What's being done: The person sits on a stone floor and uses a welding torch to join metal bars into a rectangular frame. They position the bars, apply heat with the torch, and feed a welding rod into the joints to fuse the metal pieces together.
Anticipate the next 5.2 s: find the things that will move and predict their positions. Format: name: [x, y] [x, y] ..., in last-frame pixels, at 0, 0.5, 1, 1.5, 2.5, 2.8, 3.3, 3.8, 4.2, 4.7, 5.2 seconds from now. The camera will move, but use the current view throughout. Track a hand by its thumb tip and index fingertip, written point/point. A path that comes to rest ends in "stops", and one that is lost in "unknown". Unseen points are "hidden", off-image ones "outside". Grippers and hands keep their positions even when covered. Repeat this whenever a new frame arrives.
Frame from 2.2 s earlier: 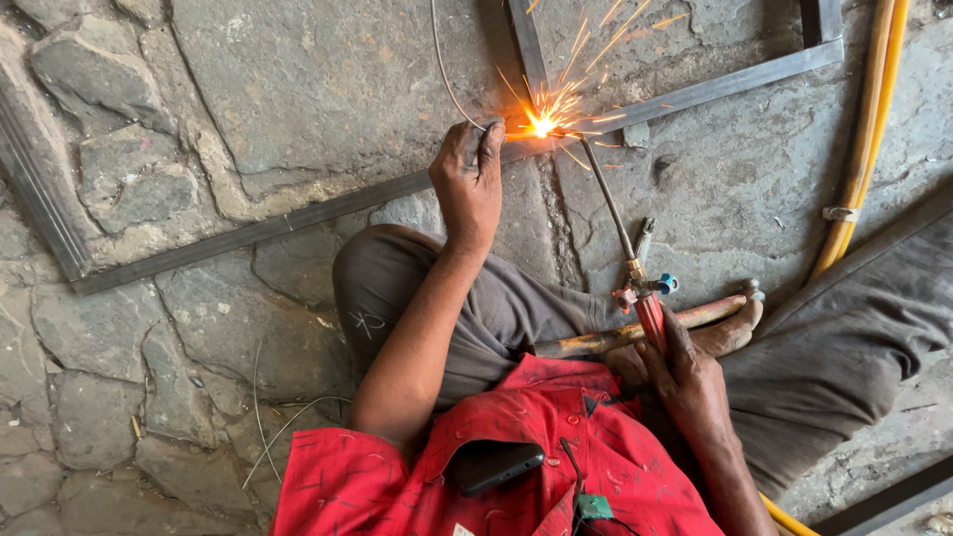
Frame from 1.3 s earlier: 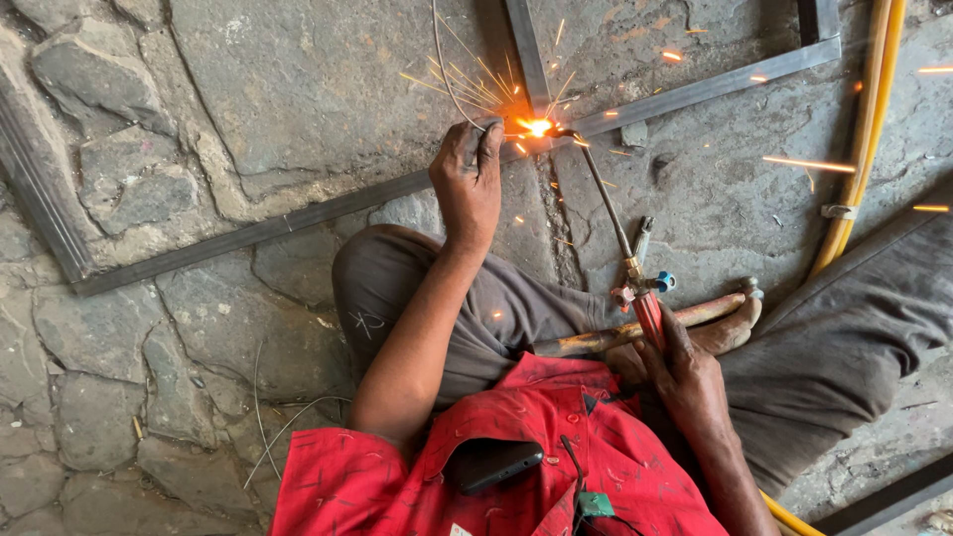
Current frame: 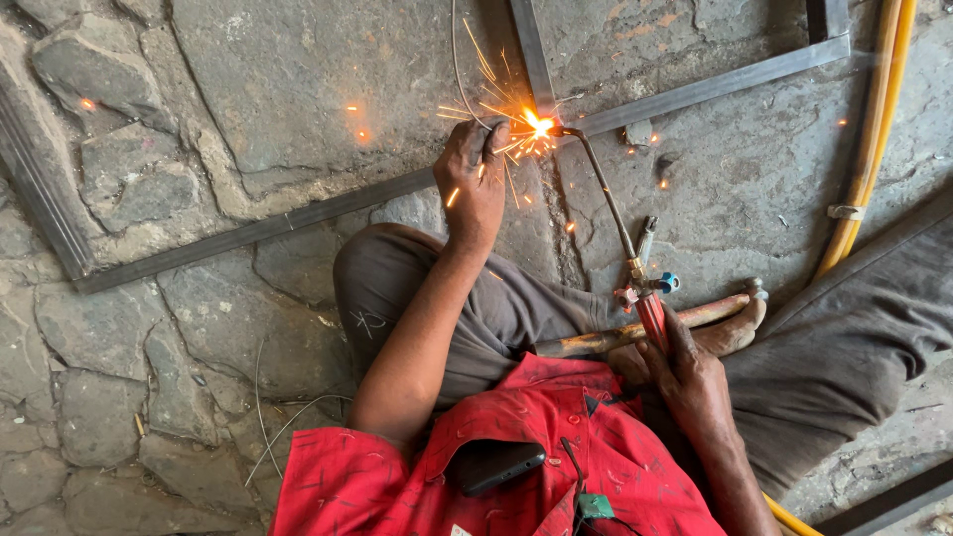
thin welding rod: [457, 77] [460, 80] [456, 128] [424, 115] [411, 112] [400, 108] [433, 73] [434, 69] [431, 69] [434, 69] [415, 73]

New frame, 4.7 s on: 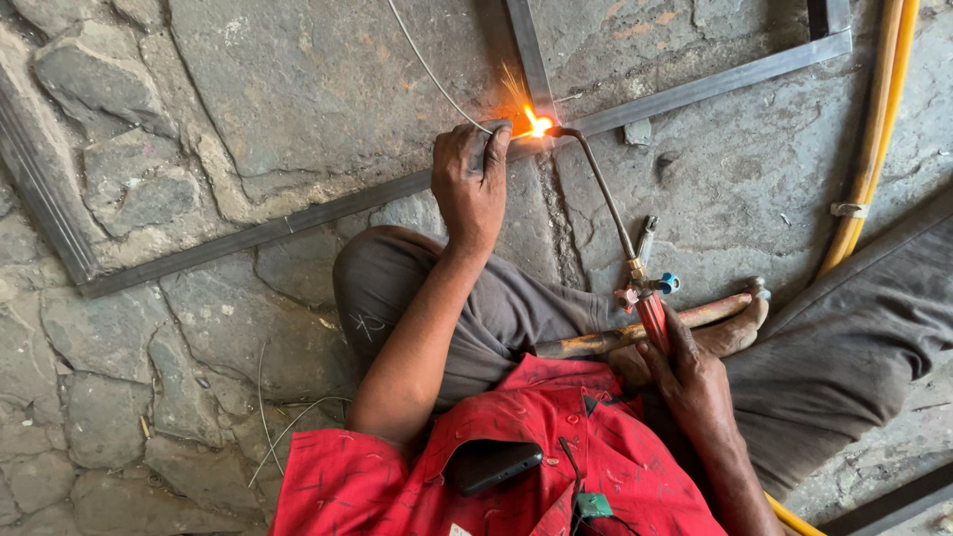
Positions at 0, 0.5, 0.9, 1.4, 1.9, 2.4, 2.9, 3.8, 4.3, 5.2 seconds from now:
gas welding torch with red handle: [640, 283] [641, 281] [640, 281] [637, 281] [717, 285] [799, 323] [794, 325] [816, 321] [617, 261] [422, 209]
thin welding rod: [433, 77] [415, 82] [401, 104] [393, 105] [526, 202] [620, 230] [635, 224] stops
rectangular metal frame: [578, 127] [578, 127] [578, 127] [578, 127] [578, 127] [578, 127] [567, 100] [551, 90] [621, 103] [621, 103]
square metal bar: [893, 503] [893, 503] [893, 503] [893, 503] [893, 503] [893, 503] [893, 503] [893, 503] [893, 503] [889, 383]
left hand: [507, 132]/[497, 139] [498, 128]/[492, 124] [490, 126]/[486, 116] [490, 126]/[485, 116] [568, 164]/[561, 158] [583, 202]/[579, 200] [364, 153]/[339, 129] [311, 189]/[280, 164] [571, 282]/[564, 229] [467, 216]/[449, 208]
right hand: [645, 350]/[664, 304] [645, 348]/[663, 303] [644, 349]/[664, 303] [642, 349]/[662, 302] [695, 341]/[705, 313] [758, 377]/[756, 352] [748, 376]/[747, 346] [780, 380]/[764, 344] [612, 336]/[625, 278] [814, 380]/[829, 391]

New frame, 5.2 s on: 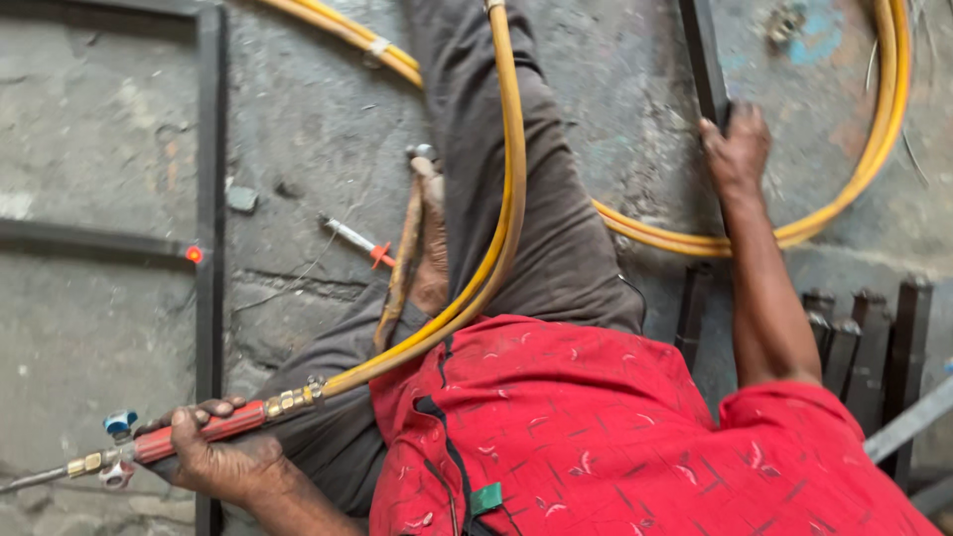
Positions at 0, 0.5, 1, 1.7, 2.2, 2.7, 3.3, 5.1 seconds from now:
gas welding torch with red handle: [137, 451] [64, 518] outside outside [232, 402] [554, 160] [635, 157] hidden
square metal bar: [706, 67] [664, 109] [197, 247] [258, 277] [238, 405] [357, 266] [293, 364] hidden
left hand: [182, 417]/[173, 422] [122, 485]/[94, 486] outside [173, 521]/[166, 527] [259, 382]/[253, 385] [352, 245]/[379, 246] [272, 350]/[273, 343] unknown
right hand: [699, 119]/[726, 107] [647, 29]/[642, 60] [280, 187]/[310, 187] [486, 293]/[465, 282] [389, 430]/[341, 382] [607, 263]/[605, 246] [661, 263]/[662, 253] unknown

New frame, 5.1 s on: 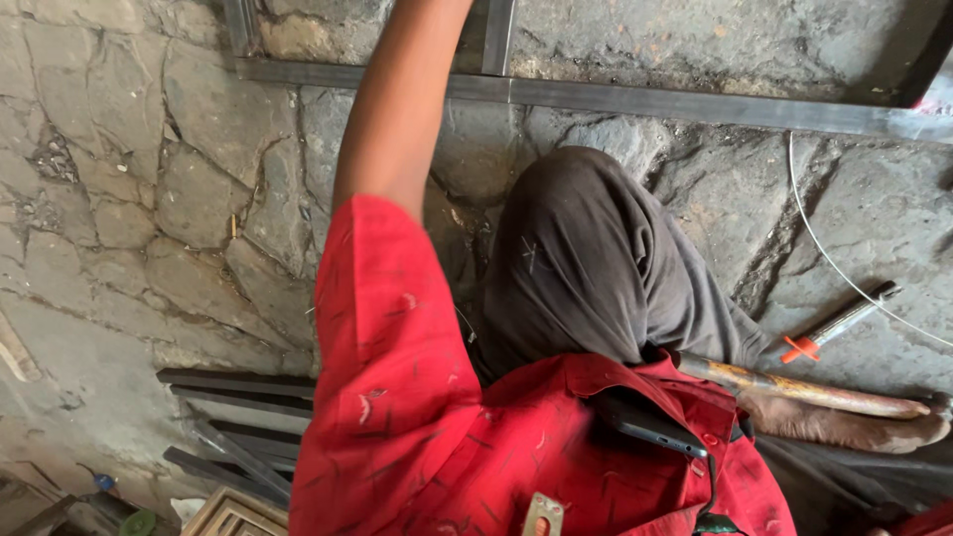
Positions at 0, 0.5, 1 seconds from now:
gas welding torch with red handle: hidden [950, 492] outside

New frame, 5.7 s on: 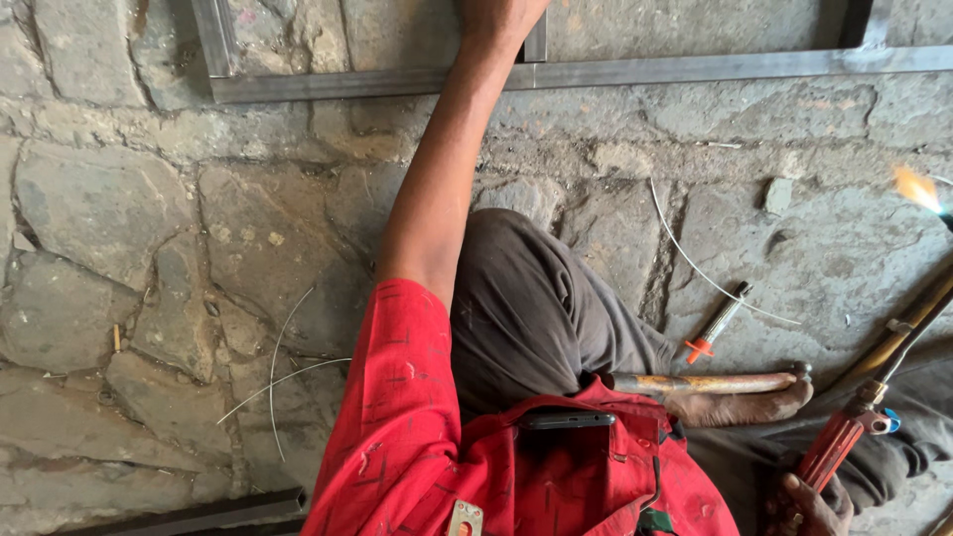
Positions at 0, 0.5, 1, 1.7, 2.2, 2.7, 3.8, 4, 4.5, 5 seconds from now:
gas welding torch with red handle: [859, 414] [857, 411] [852, 406] [848, 400] [841, 393] [845, 384] [839, 356] [868, 329] [699, 245] [657, 252]
thin welding rod: [697, 270] [697, 270] [697, 270] [697, 270] [697, 270] [697, 270] hidden hidden outside outside
square metal bar: hidden [537, 9] outside outside outside outside outside stops
right hand: [787, 475]/[789, 465] [784, 470]/[783, 458] [780, 466]/[776, 456] [775, 460]/[774, 447] [769, 452]/[769, 444] [771, 446]/[773, 437] [773, 428]/[776, 418] [786, 399]/[788, 373] [694, 316]/[686, 288] [664, 326]/[663, 300]

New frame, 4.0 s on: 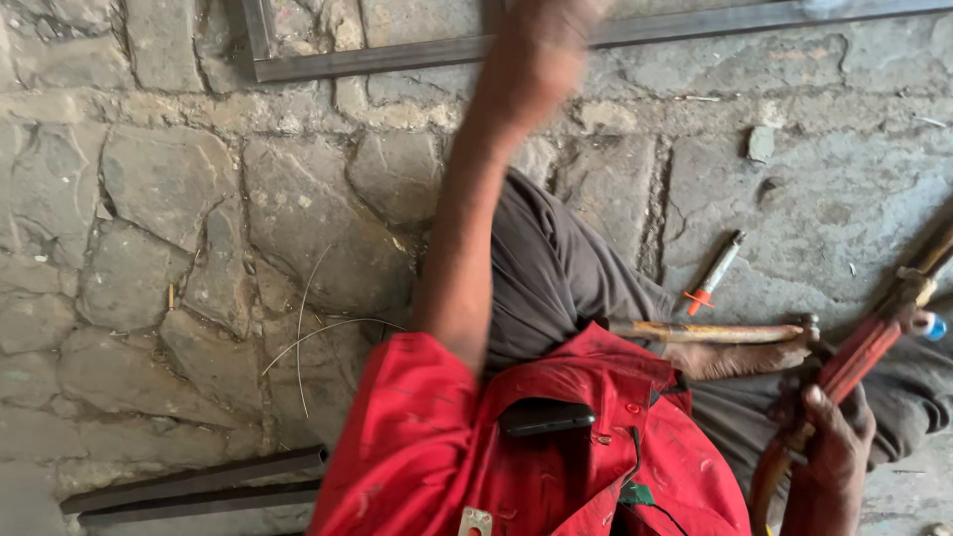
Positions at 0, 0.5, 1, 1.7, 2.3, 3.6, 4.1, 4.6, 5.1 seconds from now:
gas welding torch with red handle: [893, 320] [710, 236] [670, 244] [661, 235] [661, 232] stops
right hand: [808, 392]/[812, 367] [704, 303]/[699, 279] [675, 313]/[678, 291] [664, 303]/[666, 281] [666, 299]/[676, 275] stops

